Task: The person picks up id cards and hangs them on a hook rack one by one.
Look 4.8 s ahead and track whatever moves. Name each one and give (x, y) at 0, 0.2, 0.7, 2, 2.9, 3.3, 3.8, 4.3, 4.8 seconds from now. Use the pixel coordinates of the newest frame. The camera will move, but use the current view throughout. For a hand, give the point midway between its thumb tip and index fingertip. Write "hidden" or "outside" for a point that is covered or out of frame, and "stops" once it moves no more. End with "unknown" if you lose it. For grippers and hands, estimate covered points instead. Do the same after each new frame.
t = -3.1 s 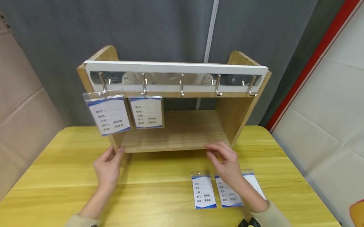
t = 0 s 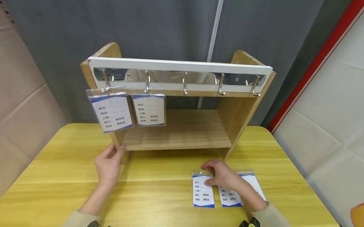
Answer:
white and blue ID card in clear sleeve: (203, 190) (201, 189) (201, 189) (198, 183) (196, 170) (196, 163) (193, 155) (187, 142) (185, 134)
right hand: (203, 178) (202, 178) (202, 178) (200, 170) (199, 158) (200, 152) (196, 143) (193, 130) (194, 122)

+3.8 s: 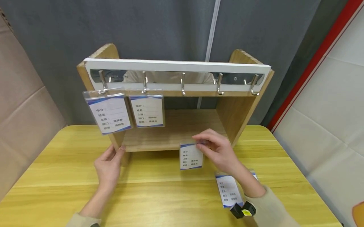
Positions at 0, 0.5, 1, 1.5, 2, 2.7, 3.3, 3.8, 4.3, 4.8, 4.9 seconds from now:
white and blue ID card in clear sleeve: (192, 155) (186, 143) (184, 135) (182, 128) (180, 121) (181, 117) (180, 117) (179, 116) (181, 113) stops
right hand: (195, 144) (192, 131) (193, 122) (192, 115) (190, 107) (191, 99) (190, 96) stops

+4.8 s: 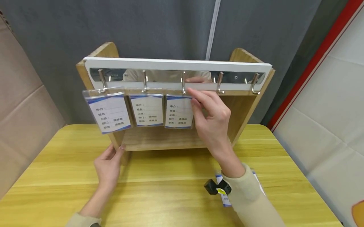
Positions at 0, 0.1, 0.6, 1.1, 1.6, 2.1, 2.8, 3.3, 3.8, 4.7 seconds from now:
right hand: (191, 93) (192, 93) (198, 96) (204, 108) (212, 126) (216, 142) (226, 155) (230, 161) (228, 168) (227, 174)

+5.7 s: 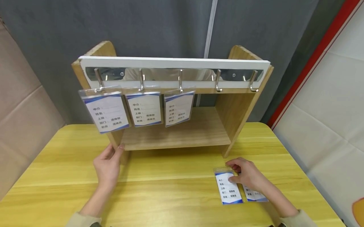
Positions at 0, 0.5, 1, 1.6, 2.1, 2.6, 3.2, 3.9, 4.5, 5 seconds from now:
white and blue ID card in clear sleeve: (229, 187) (228, 187) (227, 189) (226, 187) (223, 184) (222, 183) (221, 179) (218, 175) (216, 170) (214, 162)
right hand: (228, 174) (228, 174) (227, 176) (226, 173) (225, 170) (225, 168) (225, 165) (223, 161) (223, 156) (223, 149)

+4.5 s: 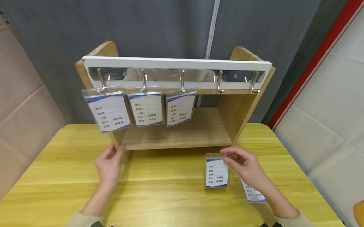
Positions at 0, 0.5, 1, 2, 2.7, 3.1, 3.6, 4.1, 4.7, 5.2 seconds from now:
white and blue ID card in clear sleeve: (217, 171) (215, 162) (216, 150) (217, 132) (213, 122) (214, 115) (216, 112) (213, 111) (214, 112) (216, 113)
right hand: (224, 157) (224, 150) (227, 138) (231, 119) (229, 109) (233, 102) (235, 96) (234, 94) (232, 92) (231, 92)

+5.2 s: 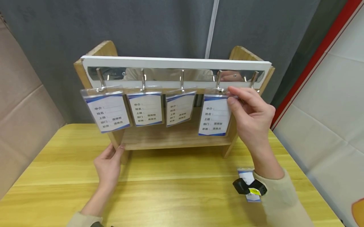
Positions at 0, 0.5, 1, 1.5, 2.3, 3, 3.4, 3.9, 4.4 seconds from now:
right hand: (230, 92) (230, 92) (230, 92) (231, 91) (225, 89) (226, 89) (227, 89) (232, 92) (240, 102)

